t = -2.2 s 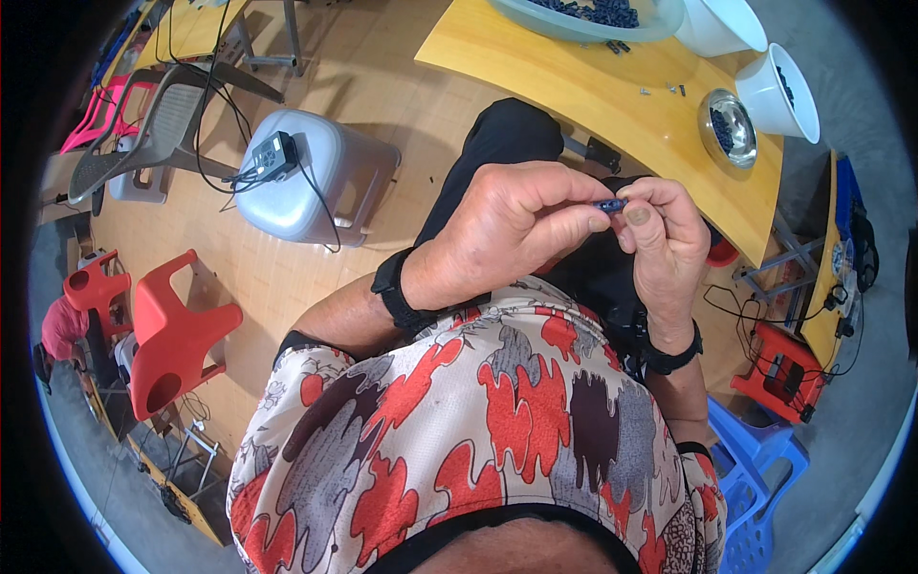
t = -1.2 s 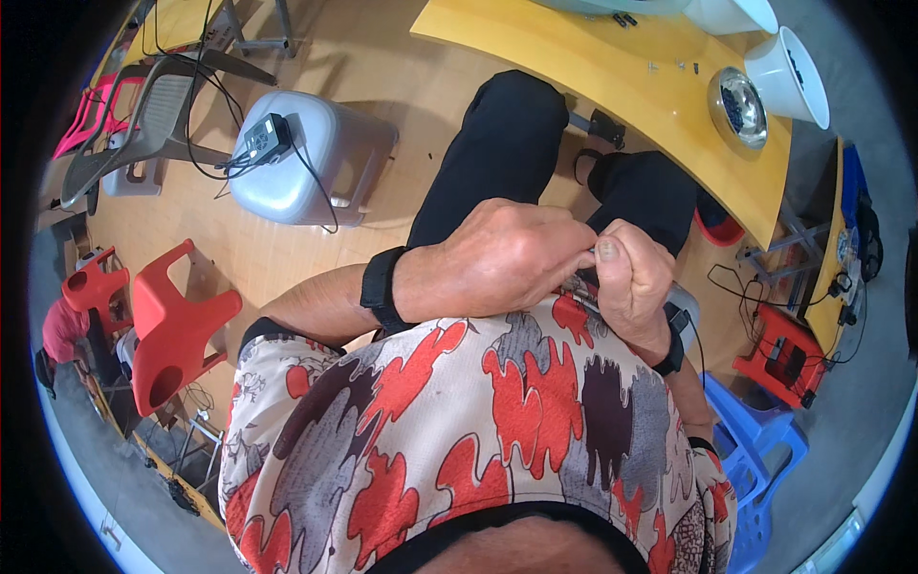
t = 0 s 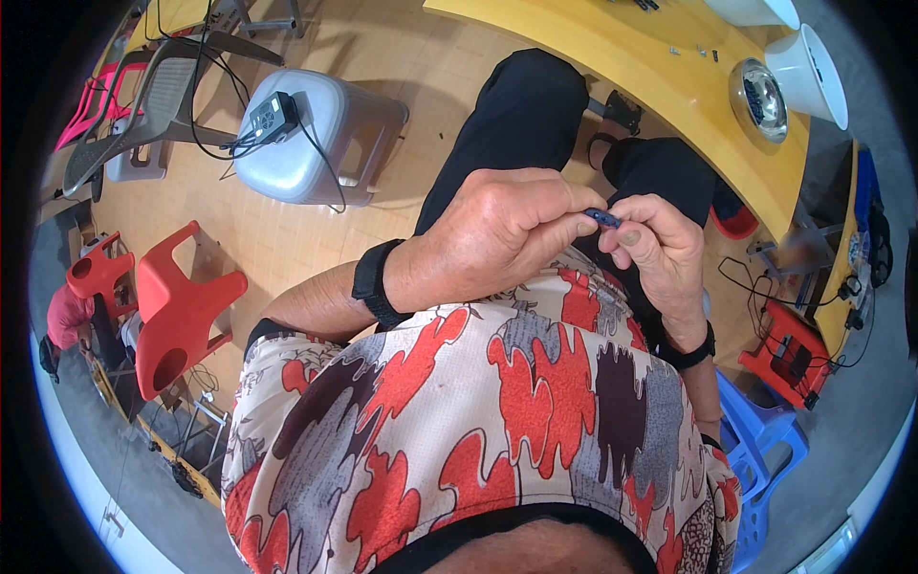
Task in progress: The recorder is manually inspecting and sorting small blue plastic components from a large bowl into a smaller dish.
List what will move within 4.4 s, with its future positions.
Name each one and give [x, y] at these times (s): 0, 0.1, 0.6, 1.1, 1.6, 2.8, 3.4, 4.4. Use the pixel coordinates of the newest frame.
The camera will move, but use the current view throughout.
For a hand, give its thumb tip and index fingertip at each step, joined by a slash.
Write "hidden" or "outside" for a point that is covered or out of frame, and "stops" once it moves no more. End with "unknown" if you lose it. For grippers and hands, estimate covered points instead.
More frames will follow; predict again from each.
small blue plastic component: [602, 217] [602, 217] [593, 218] [606, 201] [612, 188] [607, 189] [622, 190] [621, 194]
left hand: [586, 230]/[595, 208] [586, 230]/[595, 208] [575, 227]/[589, 209] [584, 205]/[596, 212] [593, 183]/[608, 202] [598, 177]/[608, 204] [606, 187]/[617, 211] [604, 190]/[618, 211]
right hand: [619, 231]/[605, 221] [615, 232]/[605, 221] [596, 230]/[593, 226] [612, 205]/[613, 191] [585, 206]/[611, 163] [618, 198]/[606, 170] [641, 176]/[619, 177] [636, 179]/[619, 178]

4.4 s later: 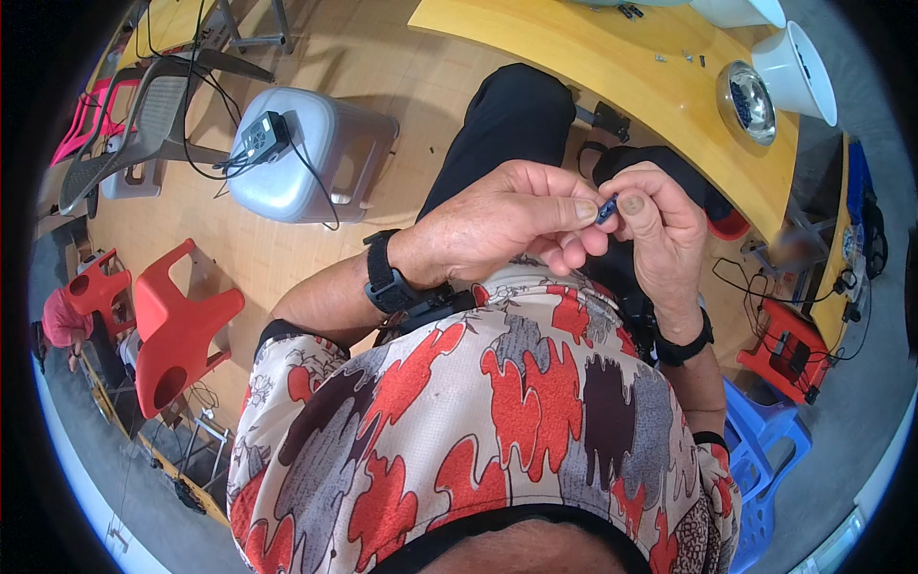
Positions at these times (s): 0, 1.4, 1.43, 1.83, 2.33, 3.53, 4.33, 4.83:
left hand: [590, 206]/[605, 226] [593, 253]/[570, 250] [593, 252]/[571, 249] [599, 243]/[591, 232] [605, 243]/[592, 234] [594, 211]/[608, 196] [596, 219]/[603, 198] [595, 217]/[599, 202]
right hand: [621, 194]/[604, 194] [590, 210]/[616, 237] [591, 210]/[617, 237] [612, 196]/[620, 221] [613, 193]/[631, 224] [627, 219]/[627, 208] [613, 215]/[623, 205] [617, 214]/[620, 197]

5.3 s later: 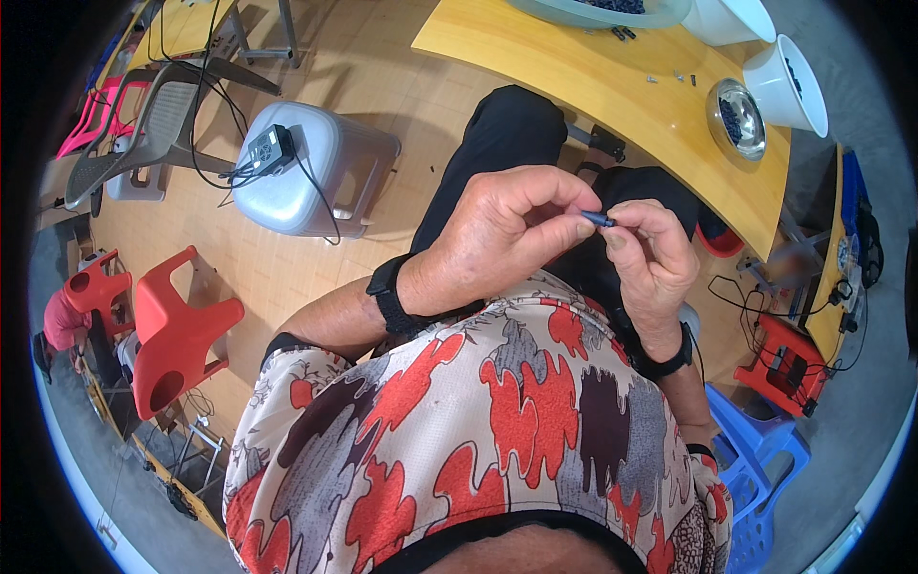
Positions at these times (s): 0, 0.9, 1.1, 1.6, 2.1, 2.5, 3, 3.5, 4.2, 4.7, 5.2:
small blue plastic component: [597, 218] [600, 219] [601, 223] [604, 222] [608, 221] [611, 220] [615, 219] [606, 212] [596, 199] [599, 192] [614, 218]
left hand: [582, 231]/[587, 210] [583, 226]/[587, 214] [586, 228]/[586, 218] [585, 215]/[571, 233] [598, 233]/[583, 247] [592, 230]/[600, 239] [590, 228]/[604, 230] [589, 226]/[597, 235] [583, 210]/[589, 228] [586, 199]/[589, 214] [608, 237]/[608, 237]
right hand: [603, 231]/[614, 217] [602, 231]/[611, 222] [601, 235]/[610, 228] [593, 228]/[603, 235] [608, 213]/[604, 230] [621, 209]/[613, 217] [576, 227]/[612, 192] [563, 222]/[599, 185] [572, 212]/[590, 175] [580, 210]/[586, 171] [623, 220]/[618, 209]

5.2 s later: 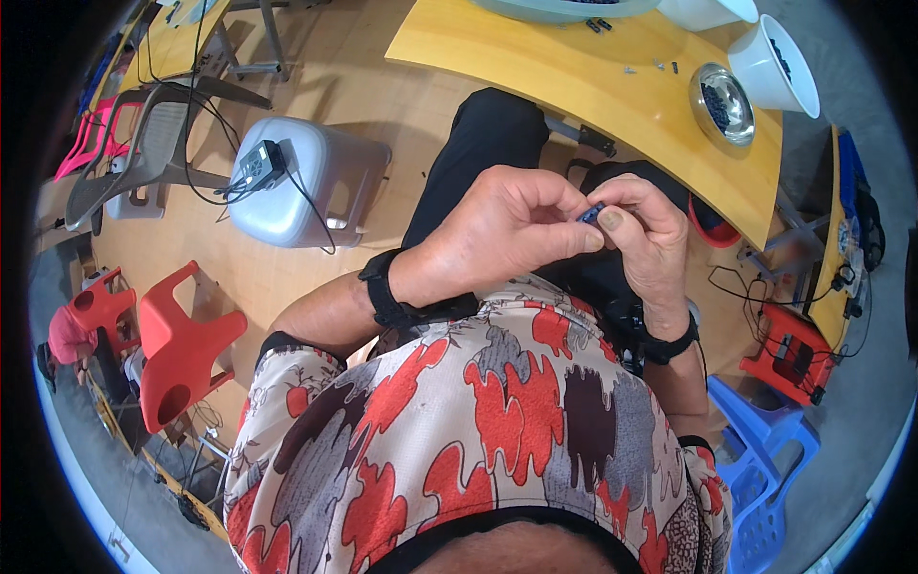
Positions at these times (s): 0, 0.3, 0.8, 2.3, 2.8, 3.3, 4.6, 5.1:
left hand: [585, 233]/[586, 233] [593, 234]/[591, 223] [593, 228]/[594, 206] [576, 208]/[571, 200] [582, 208]/[578, 205] [570, 210]/[566, 207] [571, 203]/[568, 204] [570, 213]/[566, 213]
right hand: [600, 215]/[595, 203] [614, 216]/[611, 208] [623, 209]/[617, 197] [823, 111]/[819, 102] [732, 100]/[730, 98] [691, 62]/[696, 65] [650, 169]/[658, 170] [612, 42]/[619, 39]

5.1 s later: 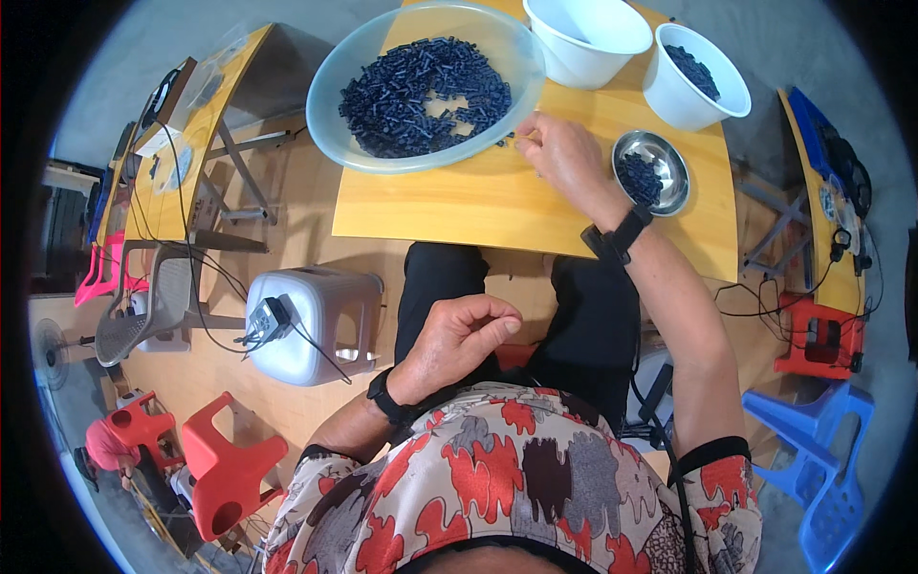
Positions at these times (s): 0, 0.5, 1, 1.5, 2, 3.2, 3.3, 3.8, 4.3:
small blue plastic component: [508, 140] [511, 143] [471, 260] [461, 279] [453, 296] [457, 396] [457, 404] [469, 397] [474, 384]
tiny metal spring: hidden hidden hidden [494, 181] hidden [549, 343] [548, 345] [530, 342] hidden
left hand: [511, 327]/[513, 325] [493, 309]/[500, 307] [476, 268]/[488, 253] [473, 283]/[480, 291] [470, 299]/[474, 301] [489, 373]/[493, 354] [490, 377]/[496, 360] [497, 369]/[509, 345] [504, 365]/[509, 343]
right hand: [518, 144]/[526, 136] [522, 150]/[527, 147] [496, 261]/[503, 245] [556, 193]/[559, 181] [485, 195]/[486, 185] [547, 357]/[548, 342] [546, 365]/[549, 349] [529, 364]/[536, 344] [527, 348]/[529, 330]

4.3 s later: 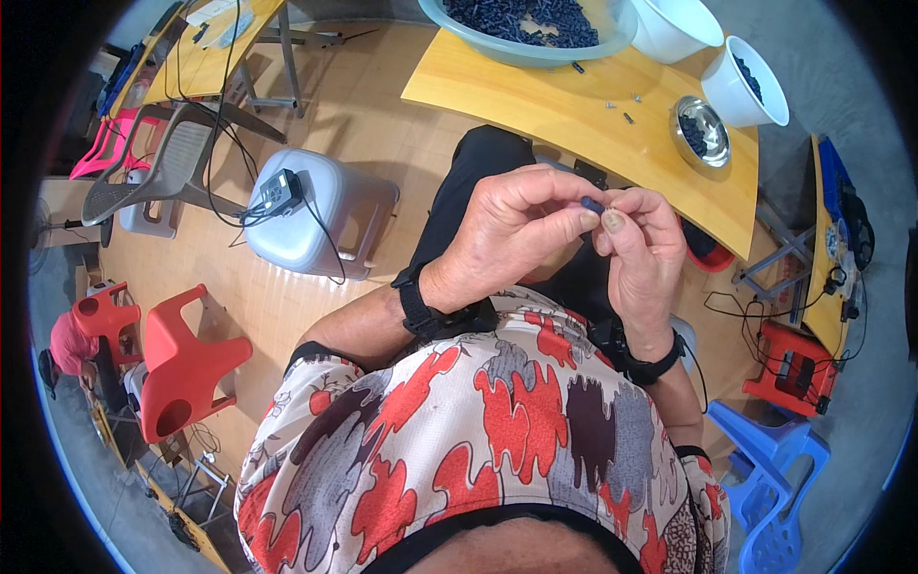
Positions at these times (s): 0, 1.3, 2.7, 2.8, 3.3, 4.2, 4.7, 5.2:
small blue plastic component: [592, 205] [598, 215] [588, 213] [585, 215] [589, 207] [569, 200] [557, 187] hidden
left hand: [591, 224]/[600, 203] [578, 220]/[595, 213] [572, 219]/[586, 214] [569, 219]/[583, 214] [572, 208]/[589, 207] [559, 209]/[571, 204] [546, 190]/[557, 189] unknown
right hand: [608, 218]/[612, 205] [608, 227]/[615, 215] [599, 220]/[600, 210] [597, 220]/[599, 211] [595, 220]/[600, 207] [578, 211]/[582, 197] [605, 146]/[610, 138] [631, 121]/[635, 105]

